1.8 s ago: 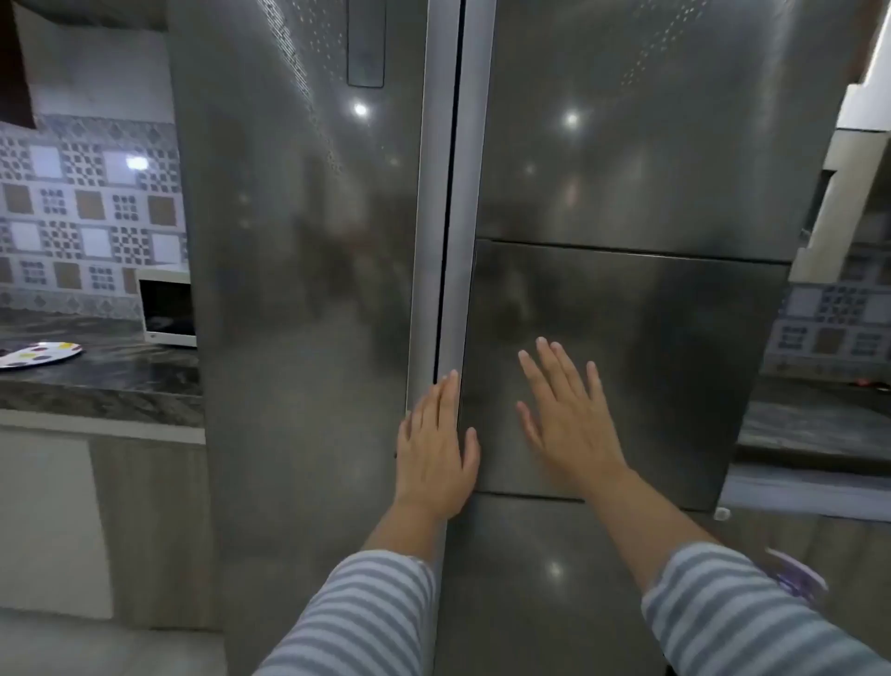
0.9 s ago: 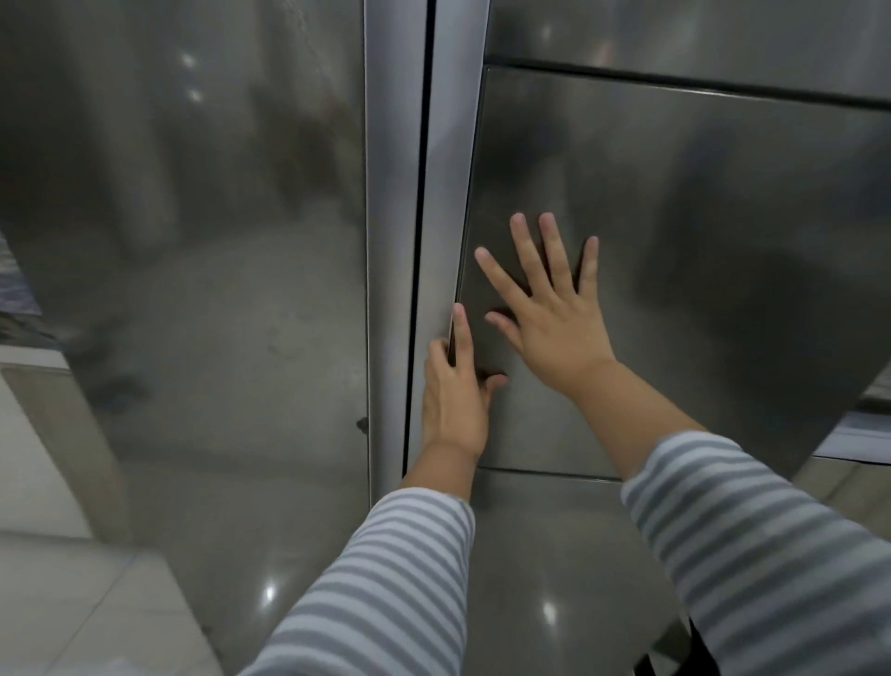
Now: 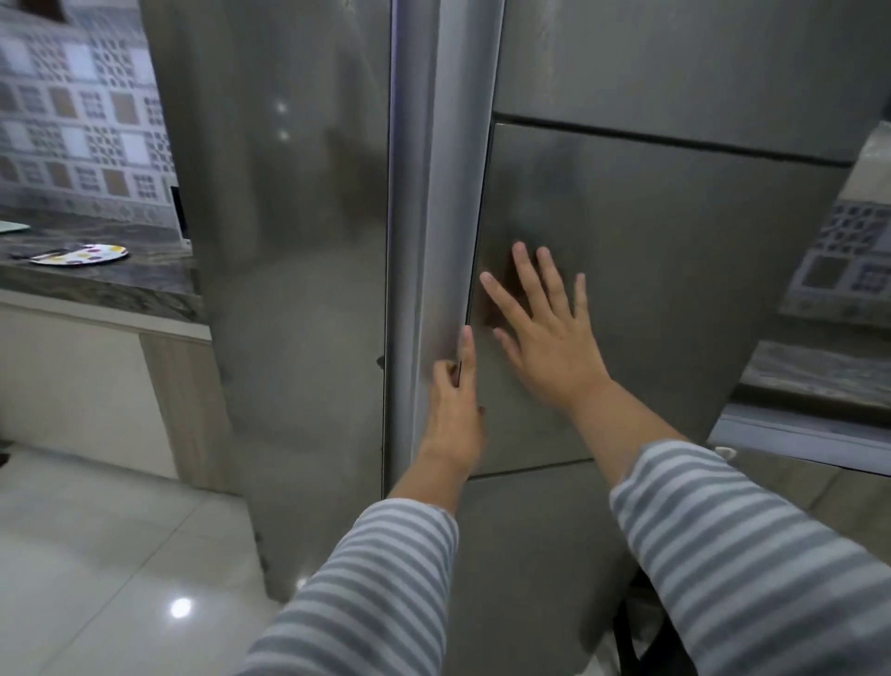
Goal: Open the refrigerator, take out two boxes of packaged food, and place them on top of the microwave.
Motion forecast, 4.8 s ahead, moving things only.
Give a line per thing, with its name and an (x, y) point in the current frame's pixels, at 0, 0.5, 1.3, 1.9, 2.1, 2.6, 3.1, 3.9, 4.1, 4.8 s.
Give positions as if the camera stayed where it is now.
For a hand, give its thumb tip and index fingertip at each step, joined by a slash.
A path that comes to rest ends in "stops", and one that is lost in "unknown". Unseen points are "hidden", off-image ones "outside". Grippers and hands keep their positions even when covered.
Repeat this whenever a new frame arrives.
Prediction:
stainless steel refrigerator door: (626, 328) (783, 427) outside (870, 527) (793, 395) stops
clear plastic sandwich pack: hidden hidden (520, 222) (520, 222) (520, 222) (520, 222) (520, 222) (517, 217) (517, 217) (509, 236)
clear plastic sandwich pack: hidden hidden (559, 226) (559, 226) (559, 226) (559, 226) (559, 226) (559, 223) (558, 223) (562, 253)
left hand: (475, 406)/(467, 329) (627, 485)/(504, 323) outside/(807, 418) (622, 518)/(595, 379) (491, 459)/(485, 360) (487, 354)/(480, 304) (518, 269)/(513, 247) (532, 229)/(506, 211) (532, 229)/(503, 214) (523, 252)/(495, 208)
right hand: (500, 326)/(490, 269) (555, 353)/(600, 229) outside (705, 525)/(710, 414) (546, 496)/(537, 424) (514, 365)/(516, 332) (544, 274)/(554, 262) (538, 226)/(578, 219) (539, 231)/(571, 228) (543, 256)/(581, 230)

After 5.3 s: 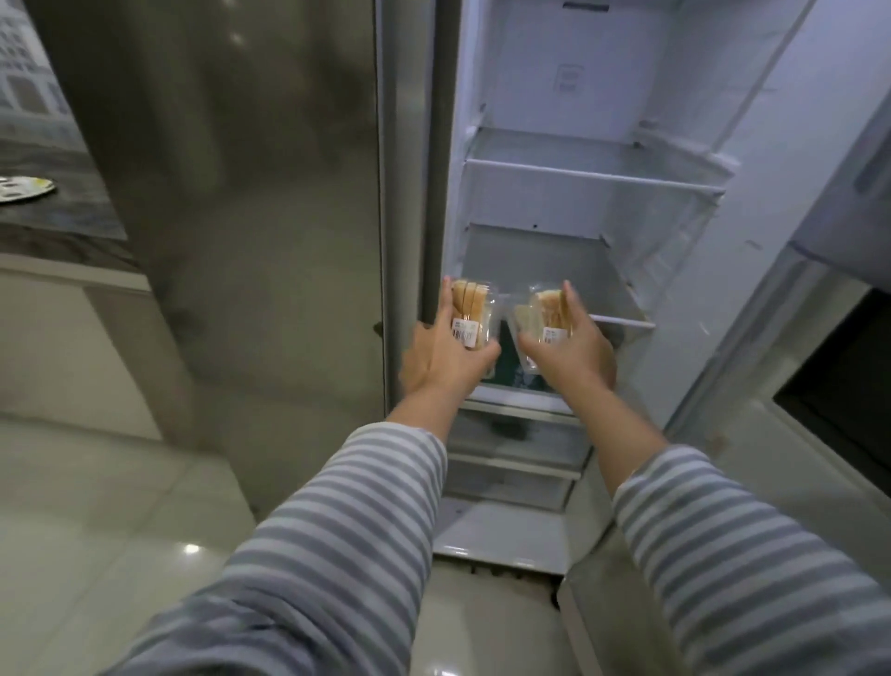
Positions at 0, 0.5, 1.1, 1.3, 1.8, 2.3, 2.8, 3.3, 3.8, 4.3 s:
clear plastic sandwich pack: (472, 315) (124, 463) outside outside outside outside (59, 61) (123, 48) (143, 60) (107, 55)
clear plastic sandwich pack: (544, 321) (260, 446) outside outside outside (46, 168) (99, 72) (147, 47) (168, 62) (139, 59)
left hand: (497, 337)/(445, 273) (178, 483)/(89, 402) outside outside outside (14, 177)/outside (82, 74)/(43, 37) (138, 59)/(113, 31) (157, 66)/(135, 45) (117, 85)/(109, 67)
right hand: (516, 329)/(569, 280) (231, 461)/(298, 380) outside/(33, 314) outside/(15, 271) outside (43, 181)/(74, 149) (99, 80)/(119, 48) (147, 52)/(168, 25) (165, 67)/(191, 49) (140, 85)/(156, 79)

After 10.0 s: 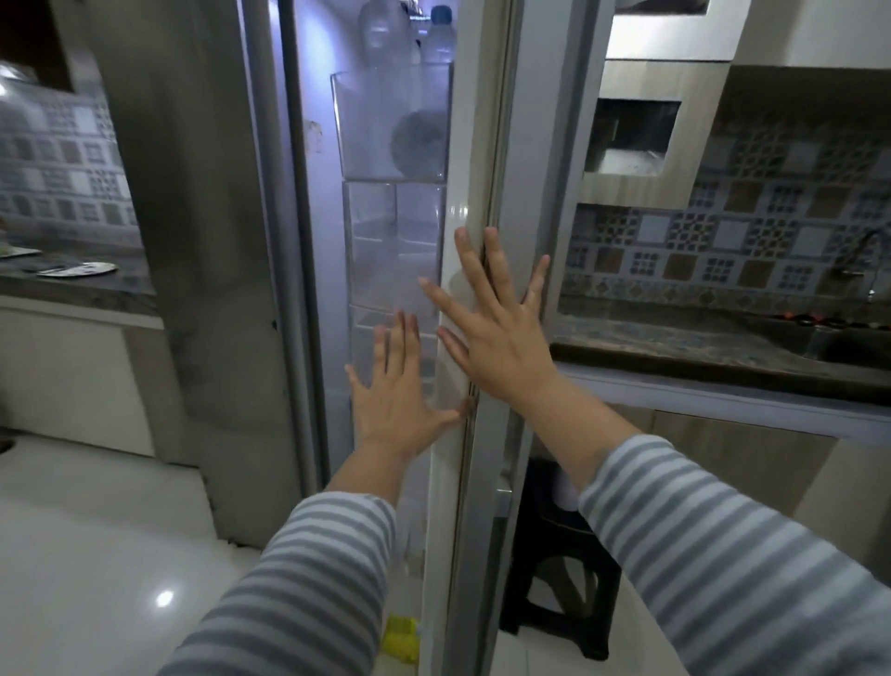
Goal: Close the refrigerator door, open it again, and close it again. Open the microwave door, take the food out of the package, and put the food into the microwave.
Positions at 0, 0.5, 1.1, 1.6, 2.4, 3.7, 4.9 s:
stainless steel refrigerator door: (466, 342) (441, 339) (417, 313) (392, 294) (380, 285) (298, 345) hidden
left hand: (475, 397)/(406, 315) (431, 409)/(401, 347) (377, 391)/(328, 343) (325, 351)/(279, 310) (333, 319)/(295, 278) (123, 388)/(127, 382) (54, 298)/(63, 296)
right hand: (443, 324)/(425, 269) (428, 327)/(434, 267) (346, 322)/(350, 269) (302, 305)/(295, 260) (310, 275)/(301, 243) (157, 366)/(156, 372) (87, 294)/(87, 298)

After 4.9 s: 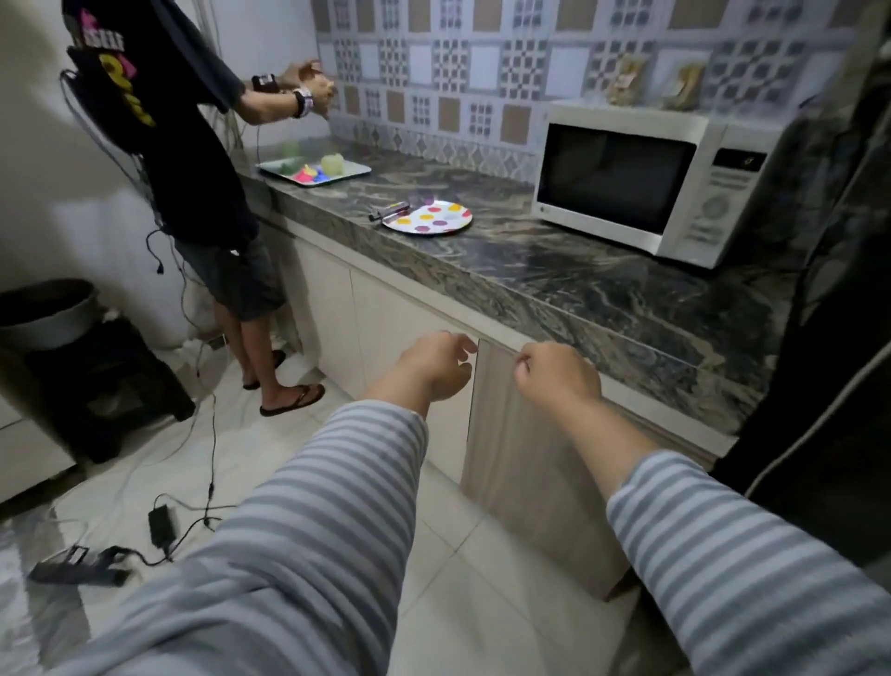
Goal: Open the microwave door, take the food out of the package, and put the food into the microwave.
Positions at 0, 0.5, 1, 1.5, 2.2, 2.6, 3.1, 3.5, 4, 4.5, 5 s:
white microwave door with dark window: (615, 178) (615, 178) (615, 178) (615, 178) (603, 169) (600, 172) (600, 178) (602, 184) (597, 188) (558, 193) (516, 195)
left hand: (467, 361)/(474, 348) (530, 265)/(545, 263) (617, 176)/(631, 169) (687, 129)/(702, 106) (717, 146)/(711, 104) (718, 152)/(707, 103) (711, 160)/(707, 106) (671, 159)/(666, 100) (646, 123)/(649, 103) (573, 120)/(589, 111) (498, 115)/(517, 113)
right hand: (527, 361)/(516, 360) (575, 277)/(570, 280) (662, 177)/(660, 180) (724, 124)/(732, 113) (735, 127)/(738, 114) (733, 124)/(738, 111) (738, 125)/(737, 118) (722, 106)/(733, 103) (676, 124)/(696, 116) (567, 124)/(599, 117) (464, 113)/(484, 113)

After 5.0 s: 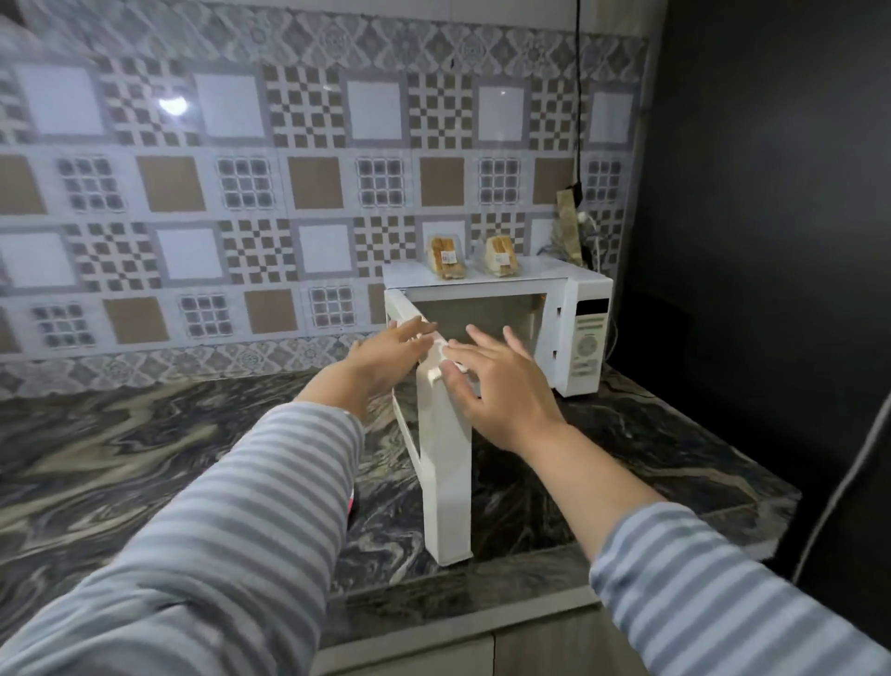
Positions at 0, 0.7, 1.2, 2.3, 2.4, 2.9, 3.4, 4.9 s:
clear plastic sandwich pack: (445, 256) (445, 256) (445, 256) (482, 259) (493, 270) (533, 399) (542, 414) (544, 427)
clear plastic sandwich pack: (500, 255) (500, 255) (500, 255) (530, 256) (543, 266) (592, 401) (603, 410) (614, 413)
white microwave door with dark window: (422, 411) (353, 421) stops
left hand: (431, 337)/(438, 325) (448, 302)/(443, 296) (467, 261)/(452, 242) (500, 264)/(472, 240) (514, 275)/(484, 251) (556, 411)/(521, 381) (565, 425)/(532, 401) (557, 457)/(520, 418)
right hand: (443, 362)/(441, 347) (489, 330)/(485, 346) (509, 262)/(509, 252) (513, 271)/(524, 235) (527, 283)/(538, 244) (582, 412)/(592, 372) (593, 425)/(599, 387) (565, 447)/(561, 454)

